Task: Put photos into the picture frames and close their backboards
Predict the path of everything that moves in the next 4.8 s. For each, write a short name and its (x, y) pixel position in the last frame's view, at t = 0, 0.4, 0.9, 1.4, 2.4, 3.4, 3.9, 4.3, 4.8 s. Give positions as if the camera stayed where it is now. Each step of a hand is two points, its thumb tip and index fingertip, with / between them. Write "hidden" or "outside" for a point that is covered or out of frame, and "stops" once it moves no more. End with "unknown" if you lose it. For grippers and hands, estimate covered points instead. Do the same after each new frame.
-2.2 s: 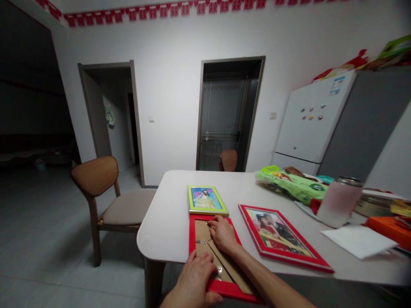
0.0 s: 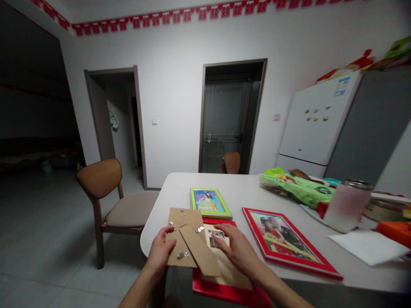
brown backboard with stand: (189, 240) (175, 244) stops
purple wedding photo: (225, 255) (225, 255) (225, 246) (201, 235) (195, 249) (192, 237) (196, 228) (230, 238) (228, 250)
left hand: (177, 239)/(174, 229) (163, 245)/(162, 231) (231, 281)/(225, 248) (203, 248)/(200, 225) (176, 263)/(176, 243) (194, 265)/(202, 241) (188, 229)/(191, 224) (214, 247)/(208, 231) (207, 278)/(208, 254)
right hand: (218, 238)/(214, 228) (241, 247)/(238, 233) (242, 239)/(244, 222) (242, 238)/(240, 223) (238, 247)/(233, 234) (205, 231)/(205, 218) (209, 234)/(205, 233) (241, 227)/(236, 219) (234, 231)/(227, 225)

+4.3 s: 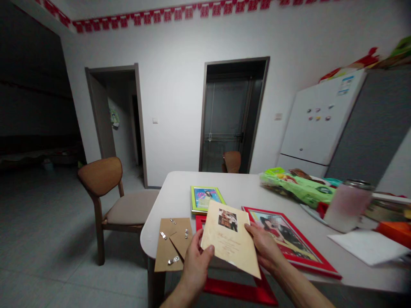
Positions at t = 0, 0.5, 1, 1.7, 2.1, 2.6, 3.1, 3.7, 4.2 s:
red picture frame: (230, 261) (230, 261) (230, 261) (230, 261) (230, 261) (230, 261) (227, 254) stops
brown backboard with stand: (175, 244) (175, 244) (175, 244) (176, 242) (195, 240) (226, 251) (223, 251) stops
purple wedding photo: (229, 237) (227, 248) (226, 248) (217, 250) (225, 240) hidden hidden hidden hidden
left hand: (213, 245)/(207, 230) (205, 276)/(207, 252) (203, 274)/(207, 256) (157, 264)/(173, 242) (181, 258)/(191, 241) (229, 282)/(231, 258) (231, 304)/(221, 261) (226, 302)/(216, 261) (224, 302)/(216, 263)
right hand: (240, 225)/(235, 218) (234, 230)/(226, 224) (234, 232)/(227, 227) (216, 239)/(213, 231) (211, 269)/(201, 235) (247, 278)/(240, 259) (236, 254)/(233, 246) (238, 245)/(234, 247) (233, 264)/(223, 257)

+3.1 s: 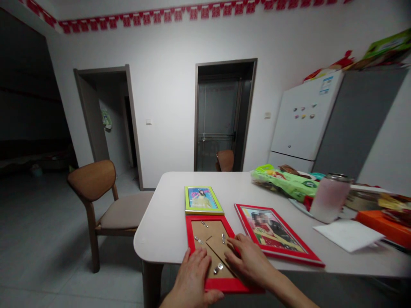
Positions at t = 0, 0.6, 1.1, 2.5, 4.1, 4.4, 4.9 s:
red picture frame: (217, 251) (217, 251) (215, 250) (212, 251) (213, 244) (220, 215) (279, 221)
brown backboard with stand: (215, 248) (214, 249) (214, 249) (214, 249) (208, 242) hidden hidden
purple wedding photo: hidden hidden hidden hidden hidden (222, 218) (280, 220)
left hand: (223, 300)/(213, 258) (219, 298)/(209, 259) (216, 299)/(209, 261) (211, 301)/(206, 260) (225, 279)/(225, 241) (220, 237)/(212, 215) (261, 231)/(254, 216)
right hand: (227, 251)/(225, 243) (230, 242)/(226, 244) (225, 260)/(215, 254) unknown

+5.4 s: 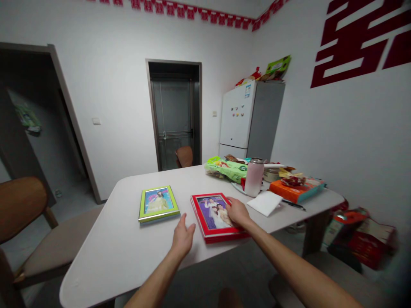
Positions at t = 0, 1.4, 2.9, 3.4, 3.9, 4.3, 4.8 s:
green picture frame: (158, 203) (167, 258) (169, 258) (169, 262) (165, 264) (165, 264) (172, 261)
left hand: (192, 224)/(185, 213) (144, 259)/(145, 241) (141, 270)/(136, 248) (140, 273)/(140, 252) (165, 287)/(173, 285) (171, 286)/(178, 284) (144, 268)/(142, 247)

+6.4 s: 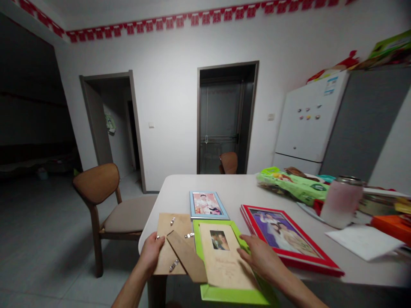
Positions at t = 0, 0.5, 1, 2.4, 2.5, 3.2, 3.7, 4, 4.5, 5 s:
green picture frame: (228, 259) (229, 257) (230, 248) (228, 259) stops
light brown backboard with stand: (175, 244) (175, 250) (170, 249) (170, 249) (170, 249) (170, 249) (170, 249) (170, 249) (174, 249) (187, 242)
blue photo of woman in yellow dress: (225, 255) (227, 255) (218, 241) (192, 246) (192, 239) (222, 243) (226, 252) (226, 253) (225, 253) (226, 248)
left hand: (169, 235)/(171, 237) (175, 247)/(172, 230) (233, 270)/(239, 245) (189, 287)/(195, 250) (189, 277)/(195, 243) (202, 248)/(198, 234) (215, 290)/(212, 258) (218, 296)/(215, 263) (162, 281)/(166, 250) (177, 271)/(181, 248)
right hand: (238, 247)/(237, 237) (246, 247)/(243, 230) (237, 236)/(239, 217) (204, 240)/(199, 236) (202, 230)/(198, 225) (235, 232)/(226, 223) (236, 234)/(226, 231) (234, 235)/(230, 235) (200, 248)/(198, 240) (201, 263)/(193, 245)

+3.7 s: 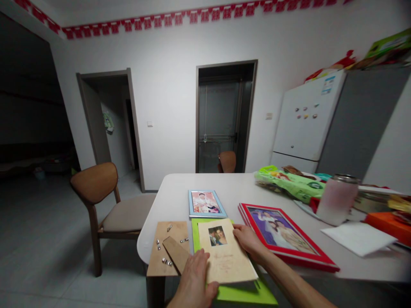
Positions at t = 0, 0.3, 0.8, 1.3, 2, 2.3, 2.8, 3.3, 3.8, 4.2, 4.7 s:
green picture frame: (228, 258) (228, 258) (228, 258) (228, 258) (228, 258) (220, 253) (221, 255) (223, 253) (221, 254) (219, 252) (217, 252)
light brown backboard with stand: (170, 247) (170, 247) (172, 247) (185, 240) (219, 253) stops
left hand: (213, 288)/(210, 256) (216, 293)/(213, 260) (161, 280)/(165, 249) (175, 269)/(179, 246) (215, 283)/(216, 264) (221, 304)/(215, 266) (221, 299)/(215, 269) (219, 300)/(216, 275) (220, 299)/(215, 276) (222, 299)/(215, 282) (224, 300)/(214, 282)
right hand: (234, 232)/(224, 229) (232, 233)/(228, 233) (198, 246)/(196, 238) (199, 261)/(191, 243) (241, 274)/(228, 260) (235, 260)/(228, 251) (238, 247)/(235, 253) (226, 272)/(220, 274) (224, 266)/(213, 260) (205, 253)/(205, 258) (205, 249)/(202, 252)

